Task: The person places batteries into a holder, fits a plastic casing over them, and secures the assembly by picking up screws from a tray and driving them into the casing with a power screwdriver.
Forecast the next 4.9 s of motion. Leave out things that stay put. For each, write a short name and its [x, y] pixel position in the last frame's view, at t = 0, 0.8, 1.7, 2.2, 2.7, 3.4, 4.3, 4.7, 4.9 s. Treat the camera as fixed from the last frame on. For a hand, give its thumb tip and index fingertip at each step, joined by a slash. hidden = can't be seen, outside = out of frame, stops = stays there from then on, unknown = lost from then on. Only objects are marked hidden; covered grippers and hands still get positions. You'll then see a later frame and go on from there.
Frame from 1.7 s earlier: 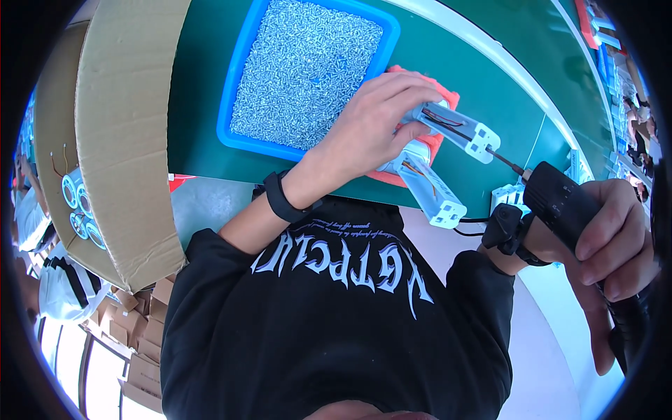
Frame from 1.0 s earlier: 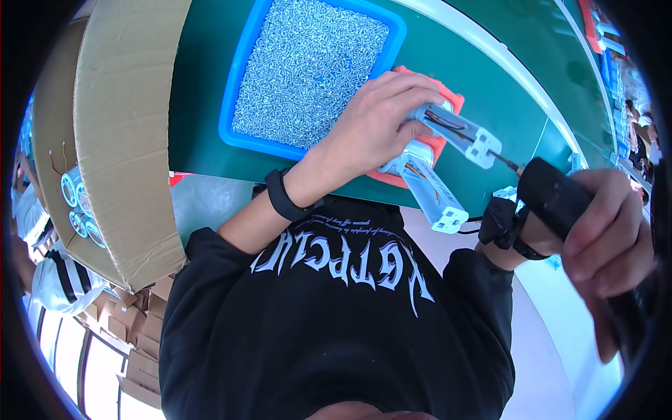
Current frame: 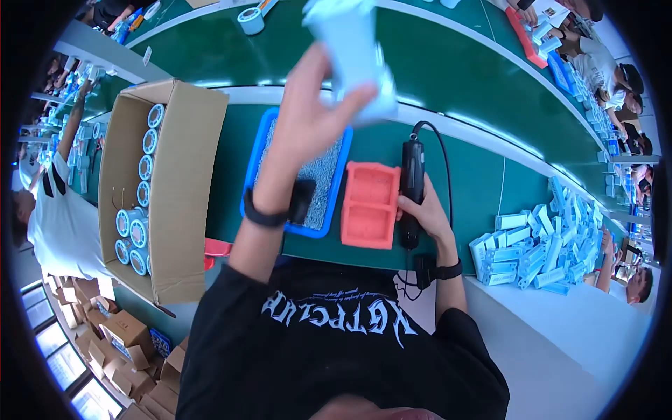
black power screwdriver: [413, 189] [419, 200] [423, 179] [425, 162] stops
pair of assembled light blue units: [355, 58] outside hidden hidden hidden hidden hidden hidden hidden
light blue wired cylinder: hidden hidden hidden hidden [73, 262] [420, 180] [367, 187] stops
left hand: [372, 92]/[362, 58] outside [103, 269]/[94, 249] [151, 234]/[150, 194] [91, 285]/[61, 248] [349, 213]/[353, 181] [357, 243]/[365, 222] [361, 245]/[362, 216] [360, 245]/[363, 213]
right hand: [396, 200]/[404, 175] [404, 213]/[410, 186] [244, 375]/[199, 335] [209, 293]/[185, 276] [276, 289]/[256, 246] [423, 185]/[446, 155] [380, 206]/[369, 176] stops

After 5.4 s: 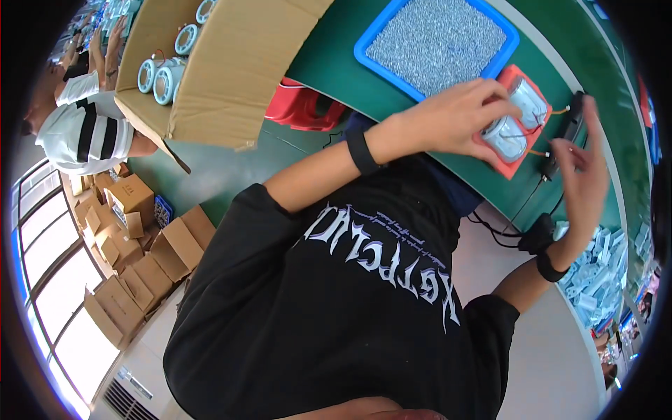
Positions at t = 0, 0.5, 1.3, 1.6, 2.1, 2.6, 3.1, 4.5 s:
black power screwdriver: [567, 131] [559, 134] [578, 109] stops
light blue wired cylinder: [528, 103] [528, 103] [523, 106] [522, 104] [536, 109] [532, 87] [532, 87] [522, 105]
long light blue plastic casing: hidden hidden [586, 215] [584, 169] [610, 179] [596, 155] [591, 154] [551, 117]
left hand: [493, 152]/[514, 120] [479, 95]/[493, 75] [513, 116]/[526, 91] [515, 115]/[526, 92] [532, 122]/[543, 112] [543, 122]/[546, 120] [541, 119]/[541, 115] [514, 125]/[532, 96]
right hand: [564, 138]/[581, 107] [548, 125]/[568, 131] [567, 212]/[574, 216] [570, 184]/[577, 190] [612, 188]/[617, 177] [622, 177]/[612, 147] [605, 184]/[613, 149] [529, 126]/[540, 105]

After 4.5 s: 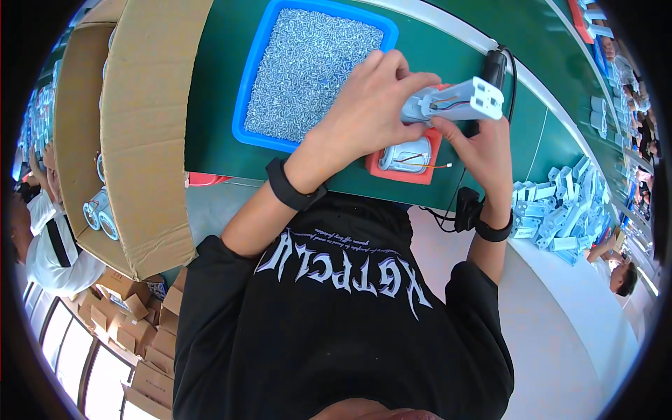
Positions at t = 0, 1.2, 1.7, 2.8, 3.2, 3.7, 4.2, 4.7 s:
light blue wired cylinder: [417, 107] [420, 108] [416, 90] [413, 106] [410, 102] [405, 98] [407, 97] [417, 90]
long light blue plastic casing: [458, 102] [469, 96] [467, 102] [447, 100] [442, 104] [427, 101] [433, 92] [452, 96]
left hand: [418, 126]/[430, 86] [409, 132]/[432, 65] [425, 122]/[422, 69] [411, 120]/[426, 85] [416, 117]/[428, 86] [417, 119]/[428, 84] [403, 106]/[415, 74] [373, 125]/[384, 99]
right hand: [434, 121]/[441, 93] [430, 105]/[436, 79] [427, 107]/[431, 79] [429, 121]/[438, 97] [429, 121]/[436, 95] [426, 118]/[431, 92] [544, 159]/[557, 151] [516, 205]/[528, 200]

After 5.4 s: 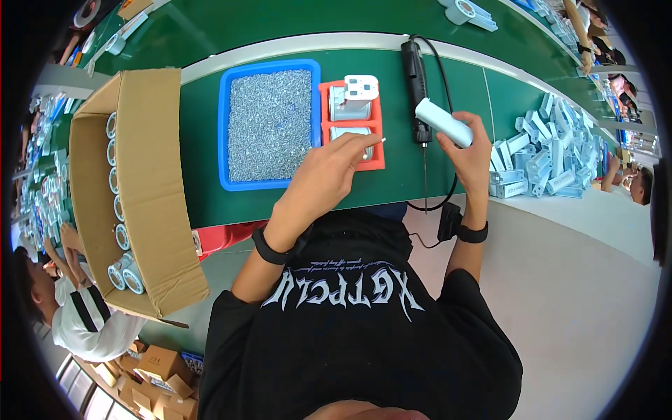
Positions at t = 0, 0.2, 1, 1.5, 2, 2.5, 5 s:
long light blue plastic casing: [444, 123] [431, 133] [422, 156] [380, 140] [374, 149] [374, 129] [381, 144]
left hand: [359, 156]/[374, 139] [358, 160]/[375, 144] [364, 155]/[370, 141] [355, 163]/[351, 138] [352, 165]/[349, 128] [361, 164]/[345, 128] [358, 145]/[360, 140]
right hand: [441, 132]/[457, 118] [432, 142]/[445, 122] [419, 184]/[449, 130] [375, 161]/[382, 116] [361, 160]/[355, 129] [362, 153]/[364, 128] unknown

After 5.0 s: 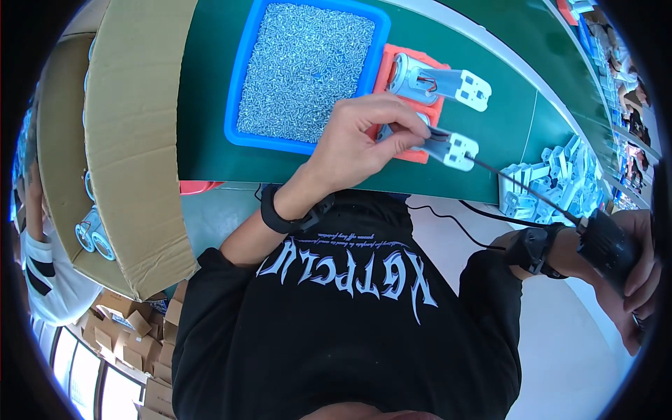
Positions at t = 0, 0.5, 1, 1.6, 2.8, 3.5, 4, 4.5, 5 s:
black power screwdriver: hidden [600, 241] [583, 242] [573, 233] [598, 224] [577, 220] [578, 217] [580, 208] [603, 228]
left hand: [418, 136]/[424, 132] [421, 147]/[427, 143] [339, 112]/[346, 102] [361, 117]/[362, 111] [401, 139]/[418, 131] [334, 113]/[336, 108] [391, 125]/[394, 120] [400, 127]/[408, 118] [406, 142]/[418, 136]

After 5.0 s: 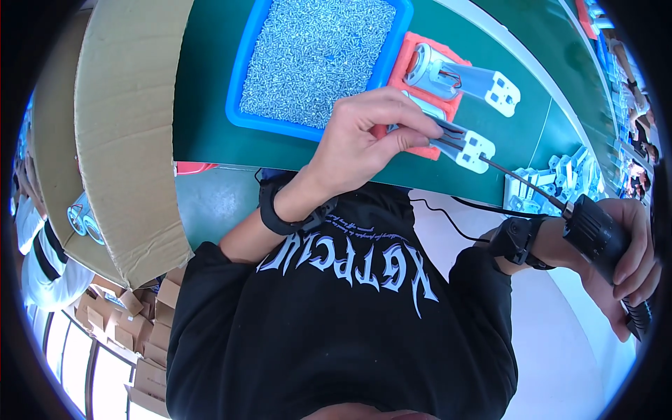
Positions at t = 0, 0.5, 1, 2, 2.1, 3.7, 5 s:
black power screwdriver: [607, 246] [608, 248] [611, 252] [577, 246] [577, 245] hidden [615, 190]
long light blue plastic casing: [483, 85] [483, 85] [483, 85] [483, 85] [483, 85] [484, 98] [485, 106]
left hand: [422, 134]/[436, 129] [425, 139]/[435, 132] [434, 140]/[446, 131] [354, 96]/[357, 91] [360, 100]/[364, 93] [457, 89]/[472, 83] [362, 92]/[361, 89]

